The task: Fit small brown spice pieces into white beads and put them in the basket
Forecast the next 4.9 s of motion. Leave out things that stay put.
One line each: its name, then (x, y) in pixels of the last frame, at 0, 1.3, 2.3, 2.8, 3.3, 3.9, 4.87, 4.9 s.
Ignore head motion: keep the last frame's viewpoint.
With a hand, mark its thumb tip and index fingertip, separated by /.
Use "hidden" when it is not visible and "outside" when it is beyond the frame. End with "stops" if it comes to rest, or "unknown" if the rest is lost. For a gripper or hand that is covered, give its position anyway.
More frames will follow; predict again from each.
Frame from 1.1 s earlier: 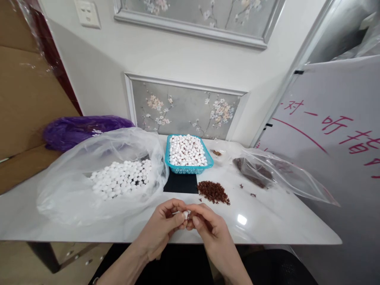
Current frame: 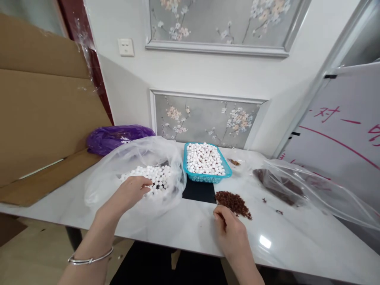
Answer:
white bead: hidden (195, 209) (199, 212) (205, 220) stops
small brown spice piece: hidden (215, 214) (215, 218) (215, 228) (211, 225) stops
left hand: (149, 188)/(153, 190) (197, 216)/(196, 203) (200, 218)/(201, 211) (207, 227)/(208, 219) (205, 224)/(205, 221) (205, 225)/(205, 222) (205, 223)/(205, 218) (205, 222)/(205, 216)
right hand: (221, 216)/(215, 217) (219, 213)/(216, 216) (221, 218)/(219, 224) (220, 225)/(219, 231) (218, 225)/(217, 235) (217, 226)/(214, 234) (214, 223)/(210, 221) (215, 223)/(210, 218)

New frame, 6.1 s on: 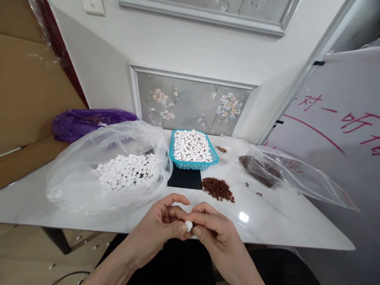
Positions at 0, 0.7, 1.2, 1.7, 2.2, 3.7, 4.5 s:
white bead: (188, 226) (189, 224) (191, 220) (186, 211) (190, 158) hidden hidden
left hand: (190, 224)/(189, 205) (192, 227)/(189, 206) (194, 222)/(192, 204) (186, 209)/(187, 207) (191, 163)/(189, 161) unknown
right hand: (194, 226)/(179, 220) (195, 223)/(181, 224) (195, 221)/(185, 215) (200, 210)/(192, 201) (194, 212)/(186, 205) (199, 213)/(190, 210) (221, 190)/(217, 184)

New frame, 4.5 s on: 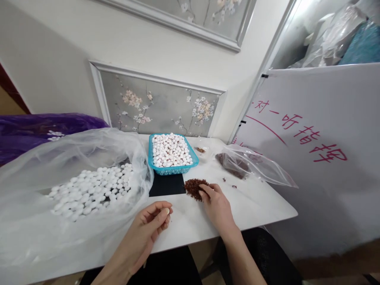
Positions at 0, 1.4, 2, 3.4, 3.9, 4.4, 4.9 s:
white bead: (168, 211) (166, 214) (166, 218) (167, 216) (167, 219) (170, 220) (167, 213)
small brown spice piece: hidden (188, 209) (171, 220) (169, 216) (170, 218) (169, 217) (168, 215)
left hand: (168, 209)/(171, 207) (164, 214)/(169, 209) (167, 216)/(169, 217) (166, 216)/(168, 213) (167, 217)/(167, 205) (170, 220)/(168, 210) (167, 212)/(168, 206)
right hand: (204, 192)/(200, 187) (192, 211)/(191, 207) (174, 218)/(174, 221) (172, 215)/(171, 220) (172, 221)/(160, 217) (174, 219)/(162, 222) (195, 206)/(190, 199)

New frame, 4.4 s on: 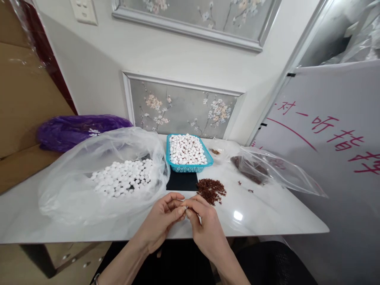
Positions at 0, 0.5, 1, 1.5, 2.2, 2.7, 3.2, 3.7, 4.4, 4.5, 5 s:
small brown spice piece: hidden hidden hidden (221, 197) (187, 209) (192, 206) (188, 206) (187, 206) (185, 206) (185, 205) (188, 210)
left hand: (185, 208)/(183, 200) (183, 201)/(184, 197) (188, 154)/(182, 148) (137, 177)/(142, 176) (150, 182)/(151, 178) (183, 199)/(186, 202) (183, 198)/(187, 207) (184, 200)/(185, 211) (186, 202)/(185, 212) (185, 201)/(186, 210) (188, 204)/(184, 199)
right hand: (189, 209)/(178, 209) (209, 201)/(204, 194) (225, 201)/(220, 202) (222, 201)/(222, 198) (191, 208)/(188, 215) (196, 204)/(194, 207) (192, 204)/(190, 211) (192, 207)/(191, 215) (190, 205)/(188, 213) (189, 204)/(187, 209) (190, 210)/(181, 206)

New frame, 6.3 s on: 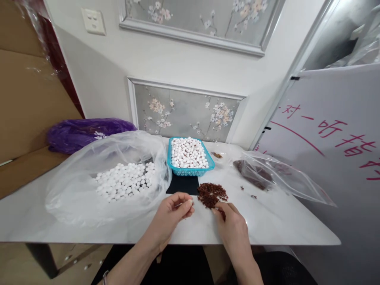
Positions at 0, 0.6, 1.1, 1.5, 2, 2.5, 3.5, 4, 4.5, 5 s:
small brown spice piece: hidden hidden (218, 203) (219, 206) (193, 211) (190, 210) (188, 210) (190, 213) stops
left hand: (193, 200)/(193, 201) (183, 159)/(180, 149) unknown
right hand: (219, 208)/(214, 207) (221, 208)/(218, 206) (221, 208)/(218, 206) (220, 211)/(220, 206) (198, 210)/(195, 215) (195, 212)/(192, 218) (193, 210)/(190, 217) (191, 217)/(183, 203) (192, 215)/(183, 204) (194, 215)/(193, 216)

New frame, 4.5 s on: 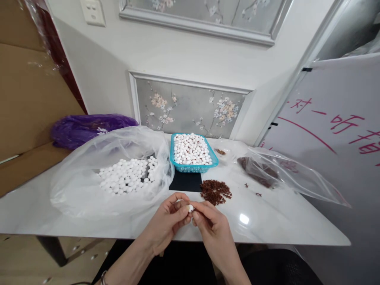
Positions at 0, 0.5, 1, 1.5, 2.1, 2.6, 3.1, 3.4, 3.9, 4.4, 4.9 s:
white bead: (191, 208) (192, 209) (192, 209) (192, 208) (192, 209) (193, 212) (195, 216) (190, 206) stops
left hand: (191, 207)/(189, 202) (193, 209)/(193, 209) (193, 208)/(194, 209) (193, 209)/(194, 209) (193, 209)/(194, 211) (194, 210)/(187, 198) (197, 216)/(191, 200) (190, 205)/(191, 201) (191, 207)/(190, 203) (190, 205)/(191, 200) (189, 204)/(191, 200)
right hand: (195, 213)/(186, 201) (197, 212)/(196, 214) (198, 210)/(196, 214) (196, 210)/(196, 218) (195, 209)/(196, 209) (196, 213)/(186, 208) (199, 218)/(189, 215) (206, 209)/(201, 195) (219, 205)/(214, 200) stops

